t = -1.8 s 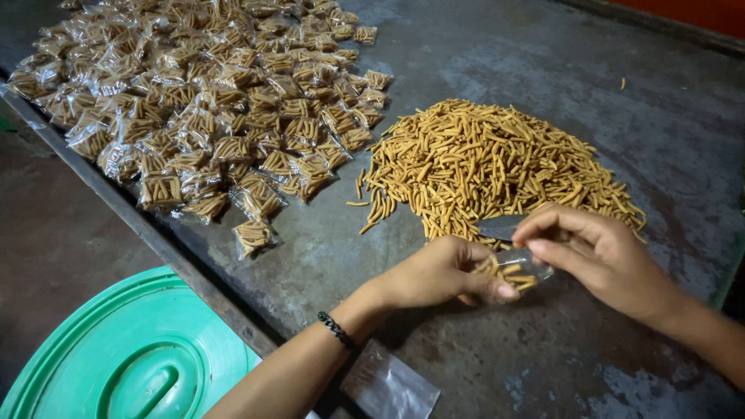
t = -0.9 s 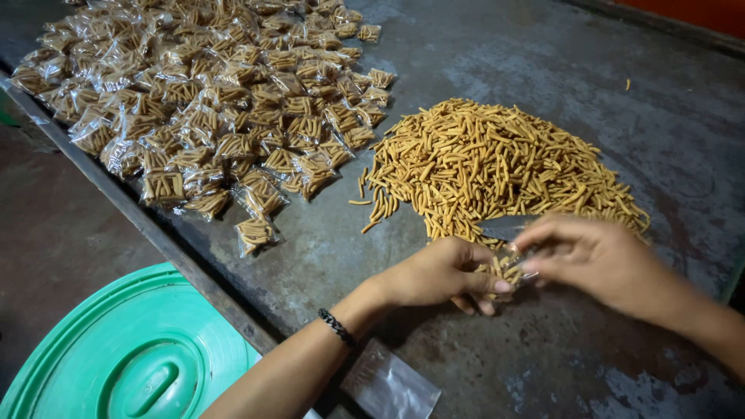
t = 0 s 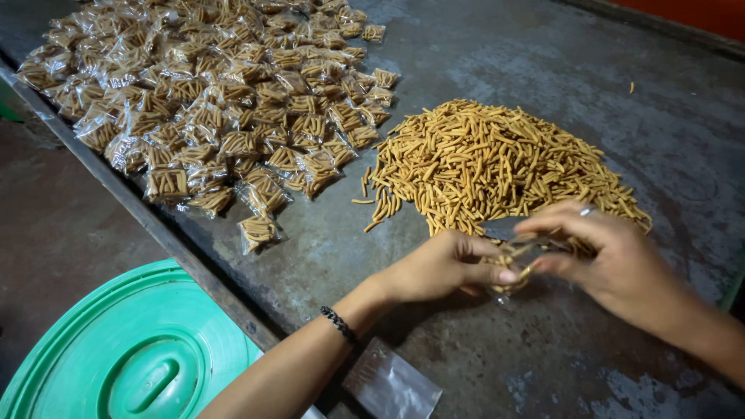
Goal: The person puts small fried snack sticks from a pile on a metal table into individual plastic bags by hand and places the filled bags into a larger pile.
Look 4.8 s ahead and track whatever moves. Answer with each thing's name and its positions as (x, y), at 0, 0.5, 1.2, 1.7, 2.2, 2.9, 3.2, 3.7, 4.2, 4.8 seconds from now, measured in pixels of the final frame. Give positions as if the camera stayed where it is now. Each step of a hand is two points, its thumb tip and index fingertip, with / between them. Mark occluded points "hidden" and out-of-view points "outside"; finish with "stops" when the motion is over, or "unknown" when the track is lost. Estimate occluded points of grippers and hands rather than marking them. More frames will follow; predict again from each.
small clear plastic snack bag: (512, 268) (513, 268) (514, 283) (504, 262) (511, 262) (528, 211) (524, 222) (539, 247) (294, 161) hidden
left hand: (513, 282)/(521, 280) (522, 308)/(511, 293) (520, 284)/(506, 281) (503, 245)/(499, 246) (511, 243)/(505, 246) (511, 227)/(498, 245) (512, 239)/(490, 252) (521, 267)/(546, 250) (290, 132)/(296, 145) (355, 303)/(367, 275)
right hand: (536, 267)/(521, 235) (527, 258)/(527, 257) (512, 272)/(513, 285) (523, 262)/(515, 250) (516, 251)/(513, 256) (545, 231)/(559, 246) (536, 238)/(557, 261) (538, 238)/(525, 238) (492, 337)/(492, 326) (512, 327)/(497, 338)

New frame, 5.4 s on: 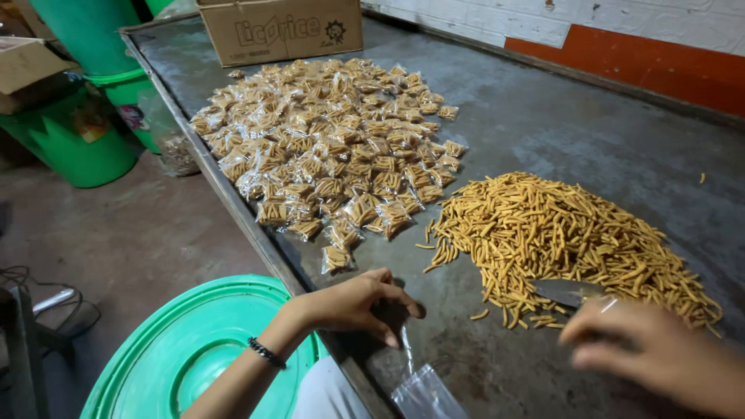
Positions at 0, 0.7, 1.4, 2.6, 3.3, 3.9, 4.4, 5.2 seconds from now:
small clear plastic snack bag: (406, 346) (485, 244) (494, 234) (511, 276) (537, 276) (552, 310) (518, 246) (535, 273)
small metal scoop: (568, 292) (568, 292) (561, 295) (558, 294) (593, 256) (601, 255) (580, 377) (610, 261)
left hand: (396, 349)/(421, 317) (479, 224)/(469, 233) (484, 219)/(477, 230) (515, 262)/(517, 257) (527, 265)/(534, 265) (550, 313)/(560, 299) (521, 263)/(531, 235) (532, 287)/(539, 268)
right hand: (573, 359)/(565, 350) (608, 294)/(636, 223) (586, 312)/(580, 308) (595, 310)/(582, 298) (632, 273)/(625, 268) (642, 276)/(628, 259) (578, 371)/(576, 376) (642, 267)/(641, 264)

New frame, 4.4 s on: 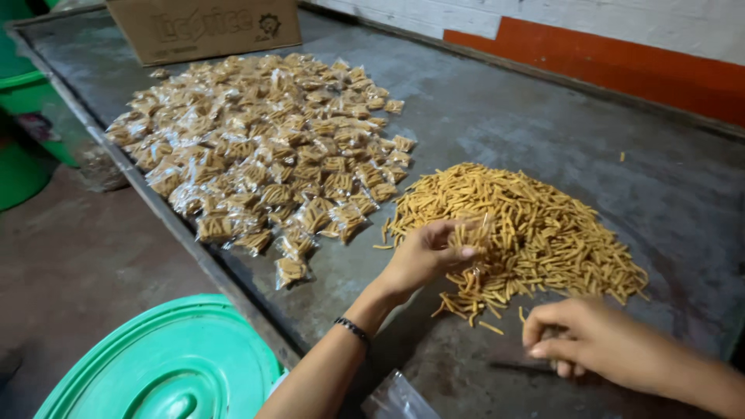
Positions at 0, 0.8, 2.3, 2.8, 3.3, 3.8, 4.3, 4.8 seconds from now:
small clear plastic snack bag: (470, 237) (489, 262) (500, 283) (507, 295) (499, 307) (503, 305) (511, 296) (504, 300)
small metal scoop: (538, 358) (561, 239) (533, 250) (537, 279) stops
left hand: (474, 254)/(481, 225) (487, 277)/(492, 257) (494, 302)/(506, 278) (507, 313)/(502, 301) (507, 320)/(503, 306) (511, 314)/(503, 309) (511, 305)/(508, 306) (518, 309)/(522, 301)
right hand: (535, 352)/(534, 358) (583, 246)/(582, 243) (541, 278)/(533, 267) (532, 276)/(521, 263) (513, 310)/(499, 288) (512, 307)/(499, 291) (516, 297)/(504, 280) (520, 289)/(514, 284)

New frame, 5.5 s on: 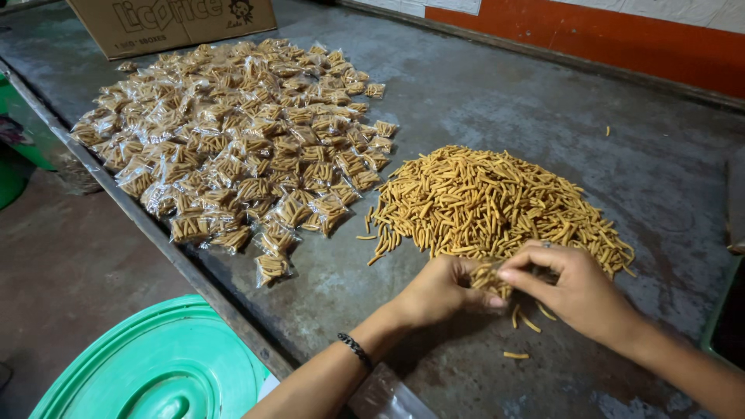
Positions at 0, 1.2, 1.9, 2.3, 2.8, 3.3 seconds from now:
small clear plastic snack bag: (491, 283) (499, 301) (498, 295) (496, 291) (495, 284) (496, 242)
left hand: (503, 306)/(501, 297) (505, 303)/(499, 310) (503, 299)/(513, 292) (503, 300)/(509, 290) (492, 263)/(490, 262) (483, 250)/(475, 262)
right hand: (501, 277)/(500, 280) (507, 279)/(500, 284) (510, 280)/(502, 275) (507, 272)/(511, 264) (504, 277)/(500, 275) (522, 254)/(531, 267)

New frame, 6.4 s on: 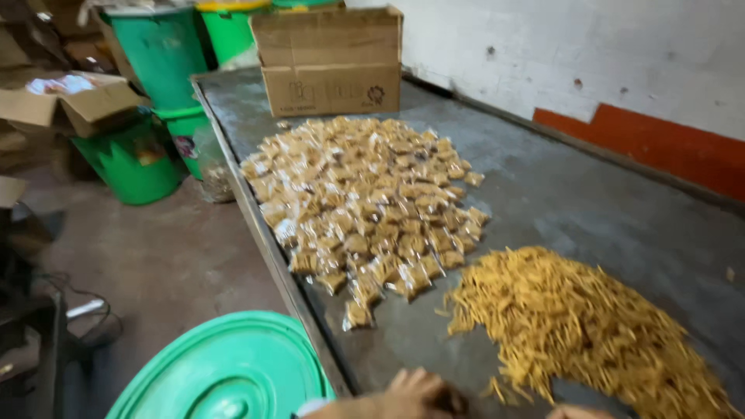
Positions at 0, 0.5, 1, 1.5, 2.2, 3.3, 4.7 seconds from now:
small clear plastic snack bag: hidden (503, 398) (532, 324) (526, 328) (535, 361) (567, 387) (567, 412)
small metal scoop: (585, 397) (593, 409) (576, 394) (560, 380) (602, 353) hidden hidden
left hand: (447, 416)/(459, 399) (479, 381)/(498, 396) (538, 316)/(537, 319) (526, 315)/(525, 323) (547, 358)/(539, 356) (564, 409)/(573, 379) outside
right hand: (543, 410)/(544, 415) outside (563, 417)/outside (574, 400)/(573, 399) (633, 370)/(623, 364) (597, 382)/(589, 365) (581, 399)/(578, 392)

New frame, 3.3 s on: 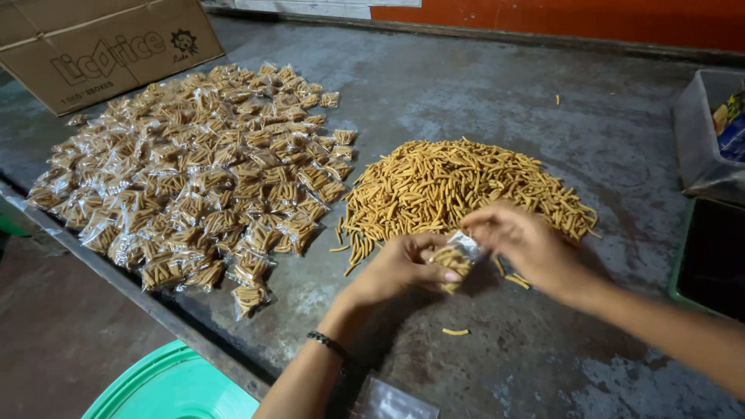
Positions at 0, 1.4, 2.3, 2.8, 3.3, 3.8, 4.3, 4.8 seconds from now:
small clear plastic snack bag: (455, 260) (461, 281) (462, 271) (463, 285) (463, 281) (465, 293) (467, 274) (474, 277)
left hand: (457, 281)/(460, 249) (474, 295)/(480, 285) (476, 290)/(481, 273) (478, 279)/(477, 288) (484, 288)/(485, 281) (465, 272)/(466, 287) (473, 291)/(486, 254) (479, 284)/(480, 270)
right hand: (475, 241)/(466, 230) (467, 264)/(463, 260) (478, 250)/(475, 239) (470, 267)/(460, 255) (469, 262)/(461, 250) (471, 267)/(462, 262) (486, 227)/(475, 217) (466, 262)/(468, 263)

